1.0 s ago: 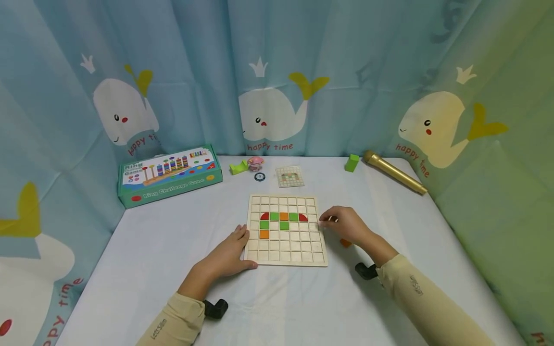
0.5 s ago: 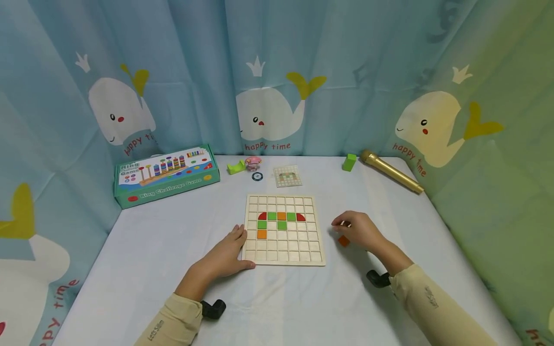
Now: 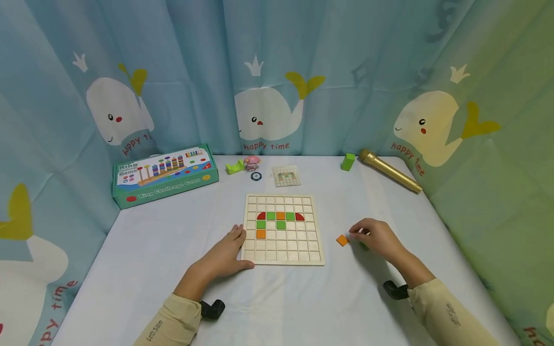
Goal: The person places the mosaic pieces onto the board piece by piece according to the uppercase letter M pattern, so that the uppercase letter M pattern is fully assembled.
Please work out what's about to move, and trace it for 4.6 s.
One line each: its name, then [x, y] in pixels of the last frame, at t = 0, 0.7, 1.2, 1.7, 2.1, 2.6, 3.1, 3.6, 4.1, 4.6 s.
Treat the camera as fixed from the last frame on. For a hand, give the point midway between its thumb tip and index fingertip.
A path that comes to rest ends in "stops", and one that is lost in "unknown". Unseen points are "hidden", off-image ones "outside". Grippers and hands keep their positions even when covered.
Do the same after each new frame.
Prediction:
green square mosaic tile: [364, 245] [365, 243] [366, 243] [365, 244] [358, 238] [347, 232] [334, 229] [318, 226] [307, 225] [301, 224]
right hand: [362, 234] [373, 244] [374, 247] [375, 242] [370, 235] [359, 229] [348, 226] [332, 223] [321, 223] [313, 222]

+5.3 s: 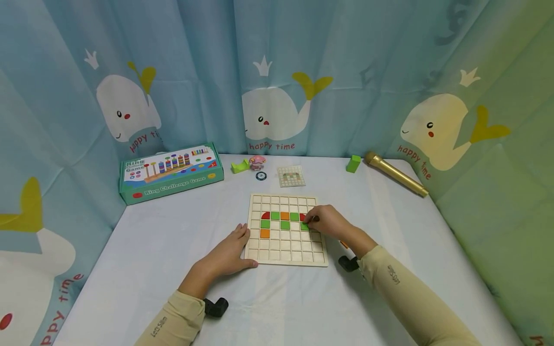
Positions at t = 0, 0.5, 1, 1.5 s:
right hand: [317, 225] [328, 229] [347, 235] [357, 242]

